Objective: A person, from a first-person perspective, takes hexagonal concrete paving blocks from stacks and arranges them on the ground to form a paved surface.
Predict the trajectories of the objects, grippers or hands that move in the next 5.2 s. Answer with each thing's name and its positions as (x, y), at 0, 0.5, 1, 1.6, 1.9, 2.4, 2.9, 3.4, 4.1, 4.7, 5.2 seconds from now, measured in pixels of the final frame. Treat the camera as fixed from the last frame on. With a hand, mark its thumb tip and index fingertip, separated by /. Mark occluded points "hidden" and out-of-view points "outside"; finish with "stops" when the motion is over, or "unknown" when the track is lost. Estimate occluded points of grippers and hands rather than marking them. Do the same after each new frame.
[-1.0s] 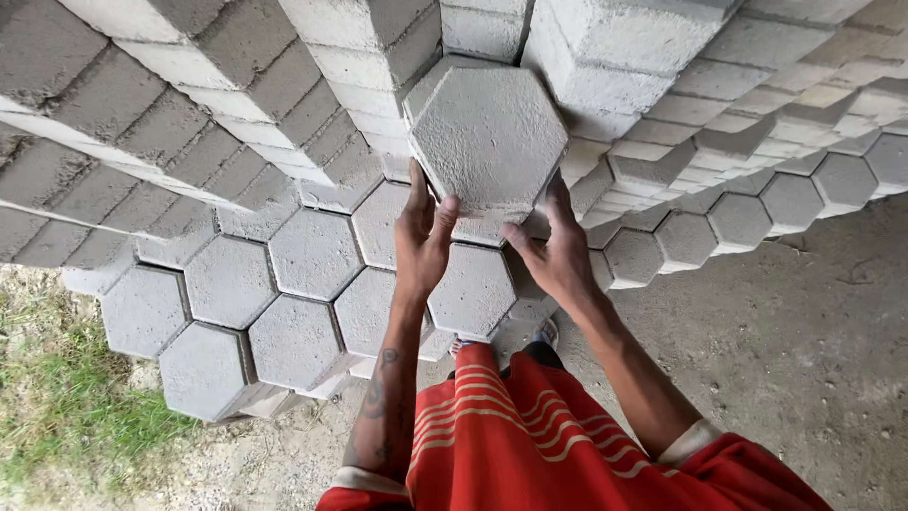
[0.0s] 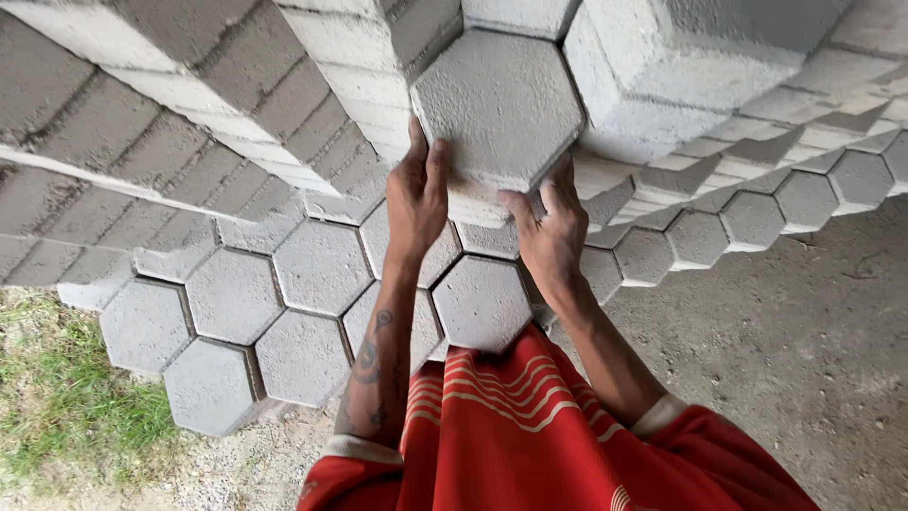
stack of grey hexagonal paving blocks: (498, 106) (497, 123) (490, 110) (490, 123) (487, 145) (501, 165) (506, 170) (504, 161) (501, 103) (504, 97) (508, 117)
left hand: (441, 145)/(420, 122) (438, 155)/(416, 126) (418, 141)/(407, 112) (429, 146)/(421, 110) (403, 164)/(396, 129) (429, 189)/(416, 141) (462, 200)/(406, 137) (472, 239)/(426, 174) (472, 190)/(422, 126) (474, 185)/(420, 119) (471, 203)/(428, 134)
right hand: (498, 194)/(547, 155) (574, 195)/(594, 156) (543, 191)/(587, 150) (556, 169)/(577, 141) (578, 238)/(579, 202) (568, 246)/(572, 222) (572, 225)/(586, 176) (504, 265)/(576, 202) (510, 193)/(561, 133) (510, 187)/(553, 138) (522, 205)/(558, 161)

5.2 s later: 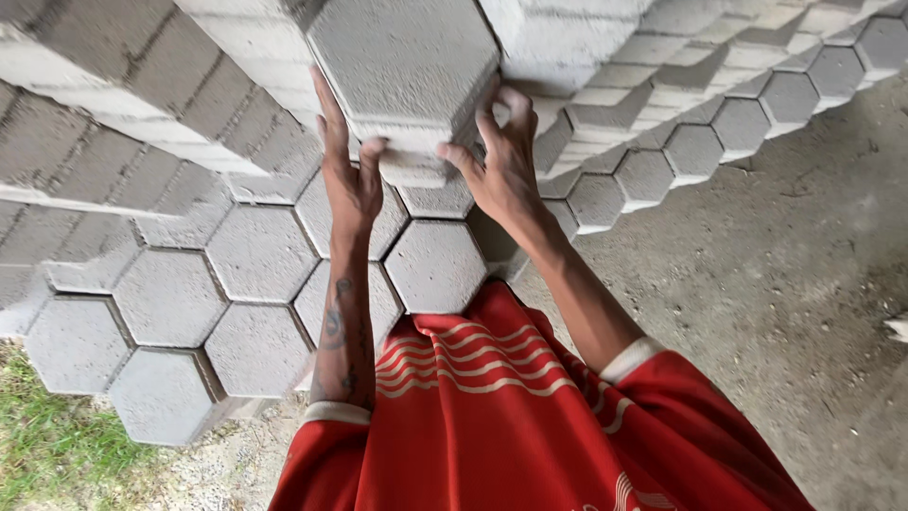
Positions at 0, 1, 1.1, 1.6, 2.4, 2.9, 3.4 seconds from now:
stack of grey hexagonal paving blocks: (492, 240) (492, 240) (492, 240) (492, 240) (502, 242) (513, 249) (510, 245)
left hand: (375, 147)/(317, 78) (520, 288)/(515, 272) (536, 282)/(536, 276) (519, 294)/(522, 291) (503, 277)/(488, 277) (504, 271)/(483, 269) (494, 265)/(480, 267)
right hand: (439, 147)/(470, 97) (571, 283)/(564, 267) (576, 272)/(570, 263) (528, 219)/(533, 212) (520, 235)/(526, 229) (530, 236)/(533, 228) (528, 231)/(532, 226)

